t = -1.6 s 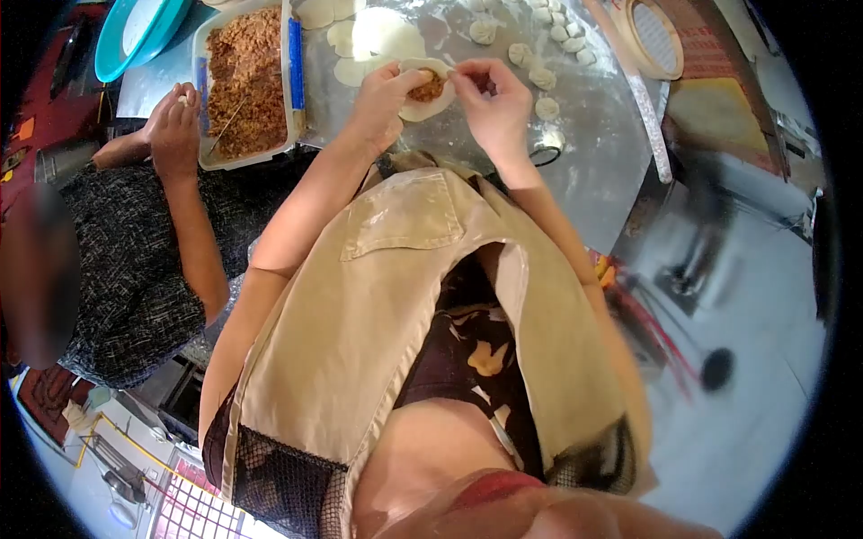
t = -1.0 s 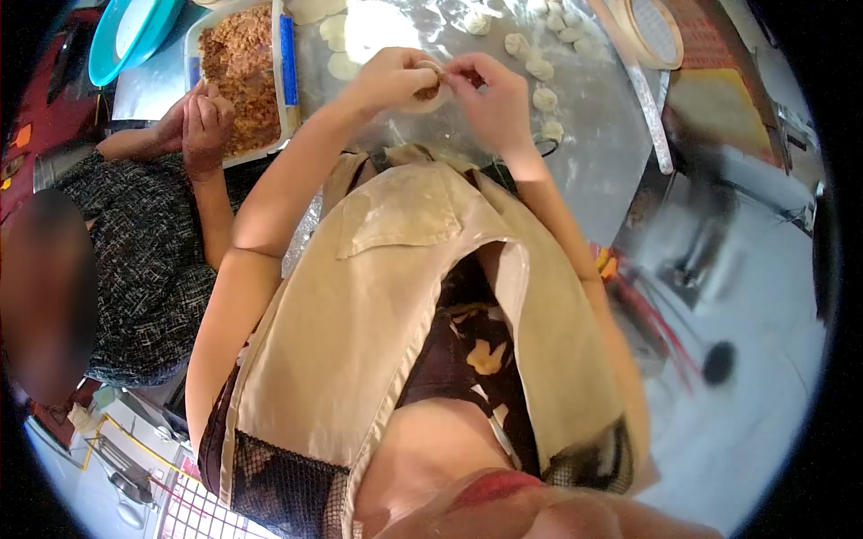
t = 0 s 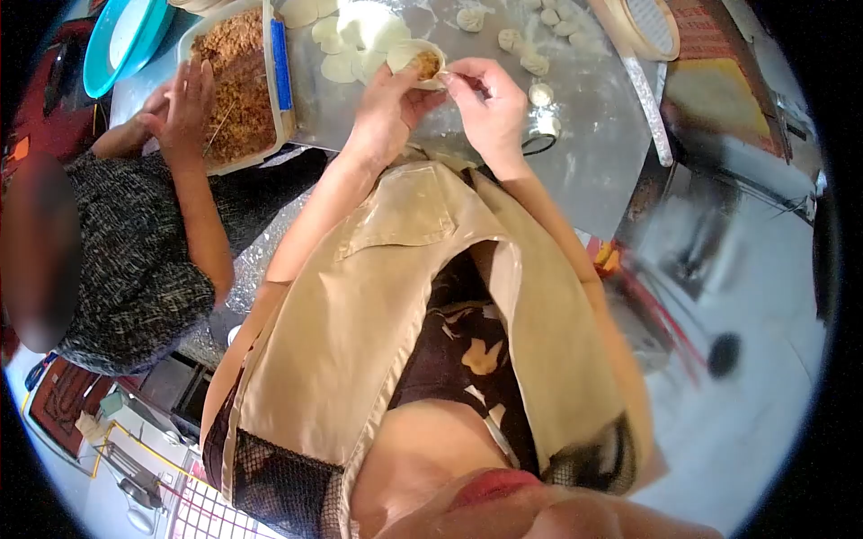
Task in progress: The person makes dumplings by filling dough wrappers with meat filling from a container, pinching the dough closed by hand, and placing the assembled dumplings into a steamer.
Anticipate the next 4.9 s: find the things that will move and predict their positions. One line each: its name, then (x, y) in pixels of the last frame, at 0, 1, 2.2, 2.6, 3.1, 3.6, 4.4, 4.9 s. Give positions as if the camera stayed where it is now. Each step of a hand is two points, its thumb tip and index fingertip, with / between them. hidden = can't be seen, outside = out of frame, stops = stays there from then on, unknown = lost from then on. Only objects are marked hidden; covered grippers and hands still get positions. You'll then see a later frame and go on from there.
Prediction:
pleated dumpling: (418, 63) (414, 76) (421, 71) (434, 63) (428, 69) (434, 73) (434, 86) (440, 86)
left hand: (413, 62)/(430, 52) (416, 70)/(424, 63) (420, 64)/(427, 60) (410, 55)/(431, 44) (420, 64)/(424, 47) (434, 44)/(463, 52) (437, 46)/(454, 93) (427, 45)/(461, 78)
right hand: (448, 75)/(454, 68) (438, 82)/(438, 77) (441, 78)/(443, 71) (456, 74)/(459, 65) (436, 80)/(440, 74) (450, 79)/(457, 69) (459, 86)/(459, 83) (462, 95)/(465, 86)

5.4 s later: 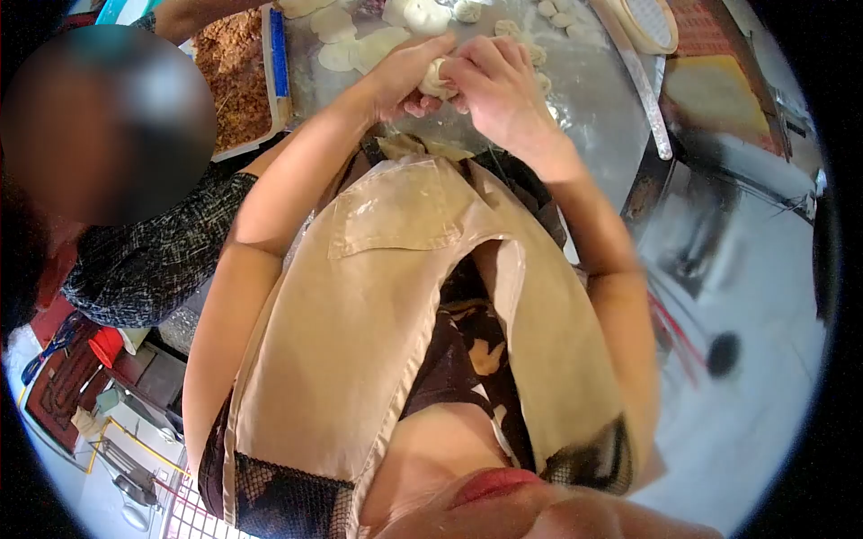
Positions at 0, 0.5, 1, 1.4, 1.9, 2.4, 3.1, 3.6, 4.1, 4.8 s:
pleated dumpling: (437, 78) (439, 53) (453, 62) (460, 60) (498, 62) (556, 41) (566, 44) (660, 35) (654, 32) hidden
pleated dumpling: (507, 30) (507, 30) (507, 30) (507, 30) (507, 30) (507, 30) (507, 30) (500, 32) (648, 13) hidden
left hand: (447, 35)/(461, 66) (419, 16)/(467, 48) (446, 31)/(477, 53) (454, 17)/(477, 4) (458, 37)/(491, 65) (452, 60)/(459, 64) (527, 37)/(509, 13) (517, 38)/(504, 19) (656, 19)/(655, 6) unknown
right hand: (464, 88)/(453, 75) (470, 69)/(478, 69) (475, 82)/(483, 76) (479, 72)/(489, 64) (523, 65)/(527, 64) (567, 39)/(569, 40) (566, 58)/(559, 40) (666, 40)/(667, 30) (671, 37)/(676, 22) unknown

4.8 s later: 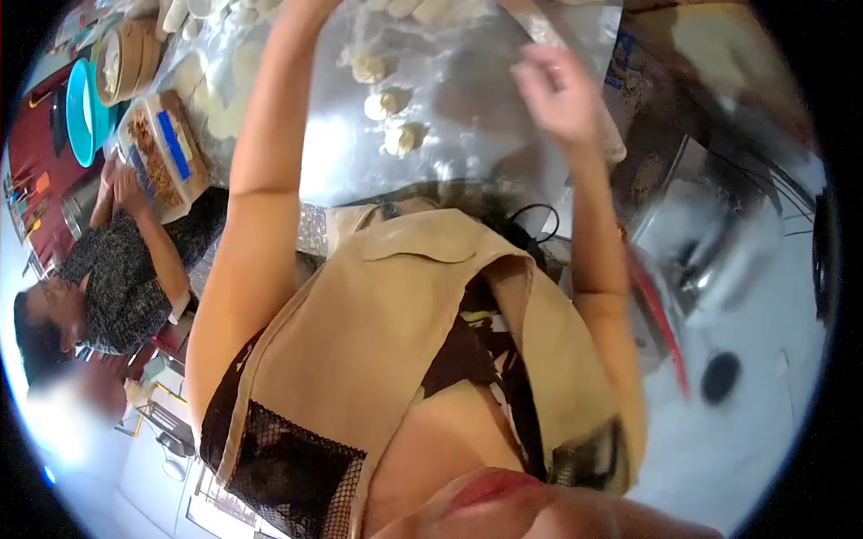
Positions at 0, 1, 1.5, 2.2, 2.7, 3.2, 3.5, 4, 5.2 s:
pleated dumpling: (298, 46) (298, 46) (306, 41) (319, 34) (406, 26) outside outside outside outside
pleated dumpling: (369, 65) outside outside hidden hidden outside outside outside outside
pleated dumpling: (386, 102) outside outside outside stops
pleated dumpling: (403, 137) (403, 137) (403, 137) (391, 66) (481, 94) outside outside stops

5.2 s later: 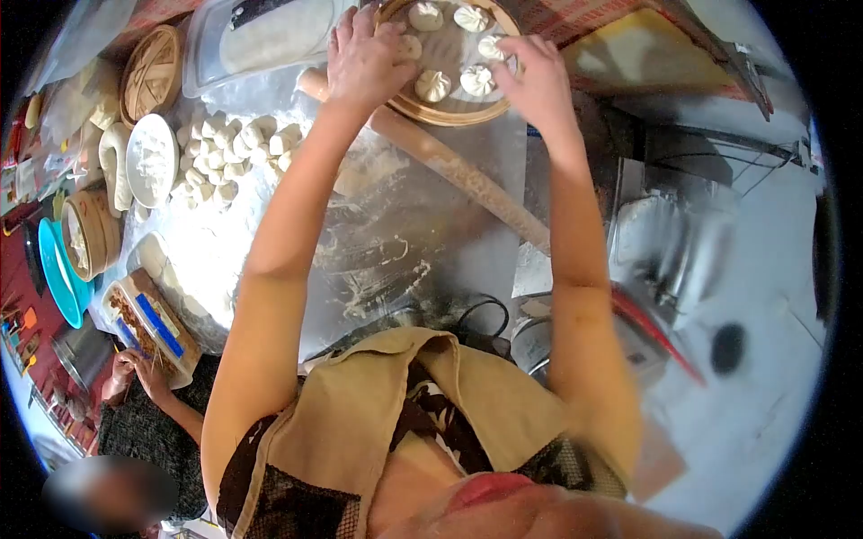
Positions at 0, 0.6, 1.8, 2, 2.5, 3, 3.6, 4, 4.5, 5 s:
pleated dumpling: (407, 49) hidden (275, 178) stops
round dough wrapper: hidden hidden (210, 261) (207, 305) (198, 373) (195, 378) (155, 376) (191, 386) stops
plastic container of meat filling: (150, 327) (150, 327) (150, 327) (150, 327) (150, 327) (163, 310) (151, 334) (147, 349) (148, 357) (148, 357)
metal spoon: hidden hidden hidden hidden hidden hidden hidden hidden (135, 385) (155, 393)
left hand: (405, 62)/(396, 29) (422, 108)/(415, 74) (207, 264)/(203, 262) (204, 307)/(195, 292) (189, 375)/(188, 357) (186, 378)/(187, 371) (148, 386)/(146, 374) (181, 391)/(181, 379) (189, 386)/(189, 375) (185, 384)/(185, 372)
right hand: (492, 69)/(500, 44) (471, 89)/(488, 64) (228, 283)/(227, 263) (210, 305)/(203, 282) (163, 369)/(153, 361) (111, 287)/(112, 277) (175, 362)/(182, 357) (161, 389)/(152, 379) (143, 364)/(145, 360) (166, 369)/(166, 366)

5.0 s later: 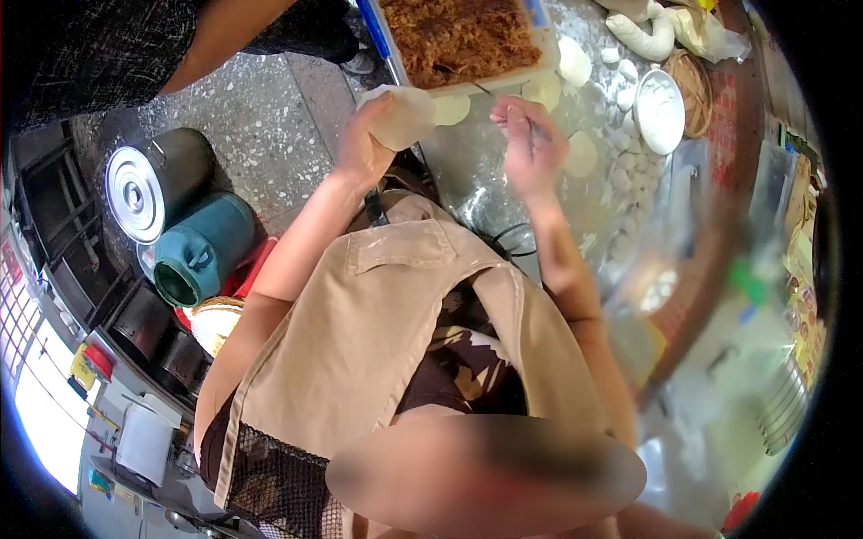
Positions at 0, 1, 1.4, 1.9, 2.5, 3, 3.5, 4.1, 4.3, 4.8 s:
round dough wrapper: (398, 117) (451, 81) (465, 86) (451, 95) (531, 174) (578, 265) stops
metal spoon: (483, 89) (562, 214) (586, 237) (584, 129) (652, 109) stops
left hand: (384, 96)/(405, 92) (406, 53)/(446, 45) (425, 45)/(470, 47) (417, 48)/(464, 60) (554, 163)/(554, 162) (594, 262)/(590, 254) (601, 265)/(598, 253) (593, 262)/(589, 248) (596, 268)/(588, 253) (602, 263)/(593, 249)
right hand: (504, 112)/(498, 103) (540, 217)/(544, 203) (544, 211)/(549, 200) (547, 96)/(578, 80) (563, 193)/(561, 185) (597, 283)/(602, 279) (591, 286)/(592, 279) (593, 283)/(600, 278) (596, 285)/(603, 282) (598, 281)/(597, 277)

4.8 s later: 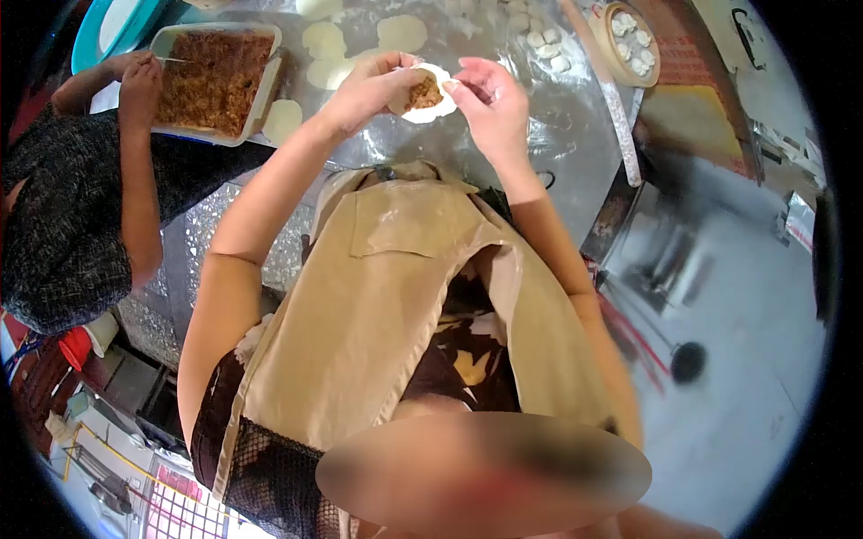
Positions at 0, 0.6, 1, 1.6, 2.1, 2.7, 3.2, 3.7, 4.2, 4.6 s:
round dough wrapper: (423, 93) (418, 98) (423, 77) (414, 91) (415, 88) (416, 83) (420, 85) (417, 76) (430, 67) (447, 66)
left hand: (424, 71)/(426, 72) (422, 81)/(419, 79) (404, 64)/(426, 55) (414, 76)/(418, 74) (411, 66)/(424, 60) (410, 72)/(418, 69) (417, 74)/(420, 73) (424, 67)/(427, 65) (426, 65)/(437, 47) (435, 64)/(446, 50)
right hand: (452, 83)/(456, 82) (442, 91)/(446, 82) (454, 78)/(458, 75) (439, 95)/(441, 84) (444, 92)/(450, 85) (440, 93)/(445, 78) (445, 89)/(447, 83) (441, 83)/(442, 78) (454, 81)/(461, 72) (455, 78)/(459, 72)

